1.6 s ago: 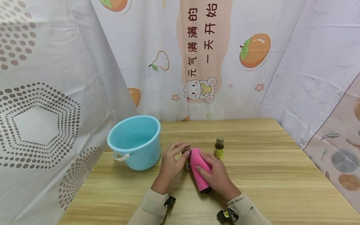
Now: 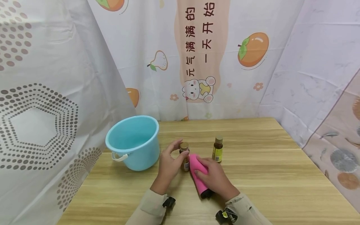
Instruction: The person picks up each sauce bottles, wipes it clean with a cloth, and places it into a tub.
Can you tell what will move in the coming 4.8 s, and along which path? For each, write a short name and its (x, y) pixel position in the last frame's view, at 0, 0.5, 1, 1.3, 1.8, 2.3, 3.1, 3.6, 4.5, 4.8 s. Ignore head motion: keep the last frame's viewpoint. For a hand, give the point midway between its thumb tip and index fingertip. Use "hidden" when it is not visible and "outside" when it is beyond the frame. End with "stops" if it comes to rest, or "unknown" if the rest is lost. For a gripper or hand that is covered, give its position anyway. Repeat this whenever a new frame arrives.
brown sauce bottle with gold cap: (184, 159) (181, 150) (169, 133) (162, 125) (147, 113) (141, 112) (141, 124) (142, 130) (143, 135) (143, 136)
left hand: (185, 146) (179, 137) (167, 119) (158, 109) (141, 95) (136, 93) (137, 109) (138, 117) (138, 126) (138, 127)

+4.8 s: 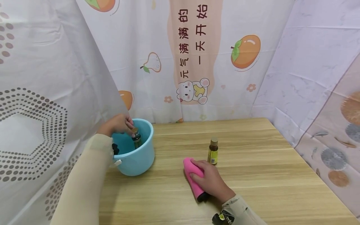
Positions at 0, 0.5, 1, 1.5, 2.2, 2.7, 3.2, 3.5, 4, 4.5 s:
small sauce bottle with yellow label: (213, 153) (213, 153) (213, 153) (213, 153) (213, 153) (217, 153) (214, 154) (209, 155) (196, 158) (194, 159)
folded pink cloth: (194, 179) (194, 178) (198, 174) (207, 166) (229, 153) (230, 151) (228, 152) (223, 154) (211, 159) (204, 163)
left hand: (131, 131) (131, 129) (133, 125) (160, 121) (204, 137) (218, 142) (214, 143) (208, 145) (195, 147) (193, 148)
right hand: (189, 169) (189, 168) (193, 163) (205, 158) (235, 144) (237, 142) (232, 143) (225, 145) (211, 150) (203, 152)

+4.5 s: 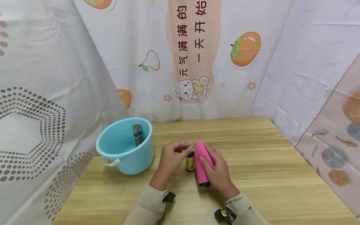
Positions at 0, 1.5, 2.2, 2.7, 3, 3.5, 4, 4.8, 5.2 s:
folded pink cloth: (202, 162) (203, 172) (203, 171) (202, 164) (203, 165) (203, 170) (202, 172) (202, 170) (202, 165)
right hand: (201, 151) (198, 161) (198, 158) (199, 153) (198, 154) (197, 158) (197, 161) (197, 158) (198, 154)

